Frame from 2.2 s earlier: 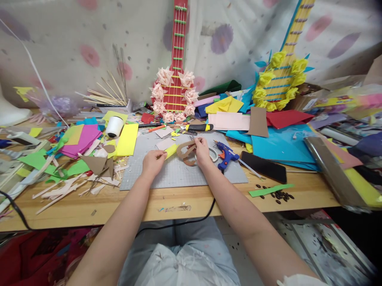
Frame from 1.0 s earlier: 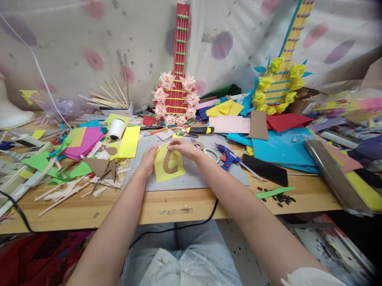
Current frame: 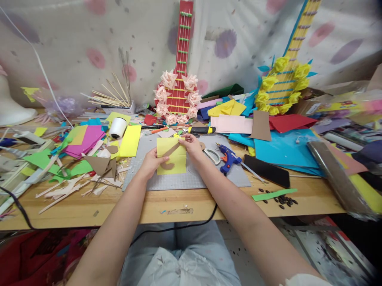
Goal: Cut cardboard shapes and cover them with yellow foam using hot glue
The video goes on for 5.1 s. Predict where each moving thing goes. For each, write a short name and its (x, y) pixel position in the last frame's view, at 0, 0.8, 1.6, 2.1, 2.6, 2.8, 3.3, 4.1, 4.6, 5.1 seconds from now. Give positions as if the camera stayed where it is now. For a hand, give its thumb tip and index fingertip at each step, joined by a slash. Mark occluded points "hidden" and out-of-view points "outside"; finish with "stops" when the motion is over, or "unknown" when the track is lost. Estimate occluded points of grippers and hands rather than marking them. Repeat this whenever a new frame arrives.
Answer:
folded yellow foam sheet: (172, 156) (171, 153) (156, 143) (162, 147) (166, 153) stops
hook-shaped brown cardboard cutout: (167, 155) (166, 152) (153, 143) (158, 147) (159, 148) (158, 149) (146, 143) (157, 145) stops
blue hot glue gun: (229, 156) (229, 156) (229, 156) (225, 154) (220, 136) (211, 129) (199, 140) (184, 151) stops
left hand: (172, 158)/(168, 149) (171, 155)/(167, 148) (155, 148)/(151, 142) (159, 151)/(156, 145) (160, 150)/(158, 148) (158, 151)/(157, 150) (150, 142)/(150, 140) (160, 147)/(159, 143) stops
right hand: (178, 140)/(183, 137) (174, 137)/(180, 134) (205, 136)/(208, 134) (220, 157)/(231, 145) (222, 141)/(230, 138) (209, 136)/(214, 133) (193, 144)/(191, 144) (180, 156)/(184, 163) stops

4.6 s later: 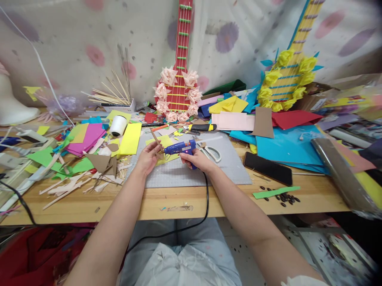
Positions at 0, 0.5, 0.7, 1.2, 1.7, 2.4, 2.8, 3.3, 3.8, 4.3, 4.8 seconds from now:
hook-shaped brown cardboard cutout: (158, 143) (158, 143) (158, 143) (158, 143) (157, 143) (159, 143) (161, 145) (163, 148) stops
blue hot glue gun: (183, 149) (183, 148) (182, 148) (183, 148) (182, 148) (184, 147) (185, 147) (186, 145) (189, 142) (187, 145) (190, 142)
left hand: (162, 145)/(160, 141) (162, 146)/(160, 141) (162, 145)/(160, 141) (161, 146)/(160, 141) (160, 144)/(158, 141) (161, 146)/(161, 141) (162, 146)/(164, 145) (162, 146)/(164, 147) stops
right hand: (179, 154)/(184, 160) (179, 155)/(184, 160) (180, 154)/(184, 159) (179, 154)/(184, 159) (179, 156)/(185, 159) (181, 153)/(186, 157) (181, 153)/(186, 157) (182, 151)/(188, 156) (184, 147)/(188, 153) (183, 150)/(188, 155) (185, 147)/(189, 152)

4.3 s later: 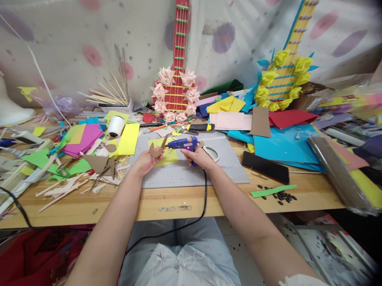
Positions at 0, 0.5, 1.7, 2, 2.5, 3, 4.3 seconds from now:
blue hot glue gun: (185, 145) (188, 142) (191, 140) (191, 139) (191, 140) (188, 142) (184, 146)
right hand: (181, 150)/(186, 155) (183, 147)/(187, 152) (185, 142)/(190, 149) (185, 142)/(190, 148) (185, 143)/(189, 148) (183, 147)/(188, 151) (180, 152)/(183, 156)

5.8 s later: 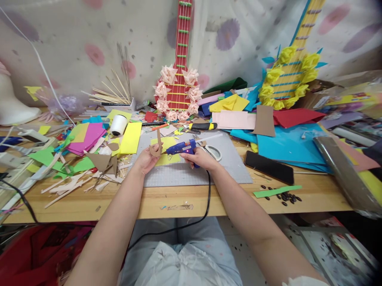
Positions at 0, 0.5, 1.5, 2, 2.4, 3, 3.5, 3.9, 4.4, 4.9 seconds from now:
hook-shaped brown cardboard cutout: (159, 145) (159, 145) (161, 143) (163, 143) (163, 143) (162, 143) (144, 140) (143, 140) (150, 142) (153, 142)
blue hot glue gun: (183, 148) (182, 149) (183, 148) (184, 146) (184, 145) (183, 149) (222, 130) (222, 136) stops
left hand: (159, 144)/(162, 144) (159, 144)/(162, 143) (162, 145)/(163, 144) (164, 147)/(163, 145) (164, 148)/(163, 145) (163, 145)/(164, 145) (142, 140)/(146, 135) (140, 139)/(144, 135) (149, 141)/(152, 138) (153, 142)/(155, 140)
right hand: (180, 155)/(185, 157) (179, 156)/(184, 160) (178, 155)/(184, 159) (179, 153)/(184, 158) (179, 152)/(183, 155) (178, 156)/(183, 159) (214, 133)/(215, 139) (216, 140)/(223, 138) (187, 150)/(193, 148) (166, 144)/(167, 141)

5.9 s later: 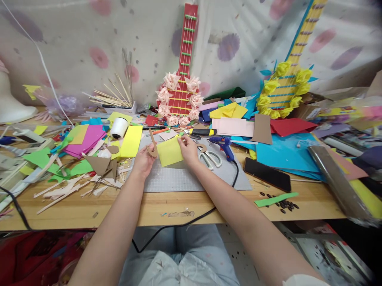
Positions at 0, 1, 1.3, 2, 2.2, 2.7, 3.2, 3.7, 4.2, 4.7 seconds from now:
folded yellow foam sheet: (170, 151) (175, 152) (175, 153) (177, 152) (176, 152) (176, 152) (178, 151) (172, 143) (176, 145) (177, 147)
hook-shaped brown cardboard cutout: (154, 145) (164, 150) (165, 150) (165, 151) (165, 151) (165, 151) (166, 150) (161, 151) (164, 148) (164, 149)
left hand: (155, 144)/(156, 143) (167, 149)/(164, 148) (167, 149)/(164, 148) (167, 150)/(165, 149) (167, 150)/(164, 150) (167, 150)/(163, 149) (167, 151)/(161, 148) (161, 149)/(151, 149) (172, 154)/(161, 149) (176, 157)/(165, 150)
right hand: (178, 139)/(177, 141) (185, 142)/(183, 142) (185, 142)/(184, 143) (186, 142)/(185, 143) (186, 142)/(185, 143) (186, 142)/(185, 143) (188, 141)/(187, 142) (175, 150)/(182, 139) (175, 151)/(183, 140) (176, 151)/(185, 141)

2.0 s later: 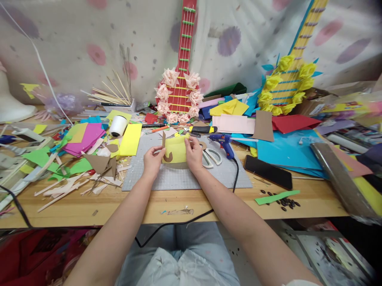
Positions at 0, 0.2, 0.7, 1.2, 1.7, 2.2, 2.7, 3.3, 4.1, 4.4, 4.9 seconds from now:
folded yellow foam sheet: (175, 150) (175, 150) (175, 150) (177, 149) (171, 141) (175, 143) (175, 145) (177, 146) (173, 145) (171, 146) (166, 145)
hook-shaped brown cardboard cutout: (164, 149) (164, 149) (164, 149) (165, 148) (160, 149) (163, 146) (163, 147) (164, 147) (163, 152) (162, 153) (161, 155)
left hand: (166, 148)/(164, 148) (166, 148)/(163, 148) (166, 148)/(162, 147) (166, 149)/(160, 146) (160, 147)/(150, 147) (171, 152)/(159, 147) (175, 155)/(164, 148) (175, 155)/(166, 147) (165, 149)/(162, 147) (162, 148)/(160, 145) (157, 145)/(155, 142)
right hand: (186, 140)/(185, 140) (186, 140)/(185, 140) (186, 140)/(185, 141) (187, 139)/(186, 140) (174, 148)/(181, 137) (174, 149)/(183, 138) (175, 149)/(184, 139) (176, 147)/(185, 137) (173, 154)/(181, 142) (173, 156)/(180, 142) (173, 158)/(178, 142)

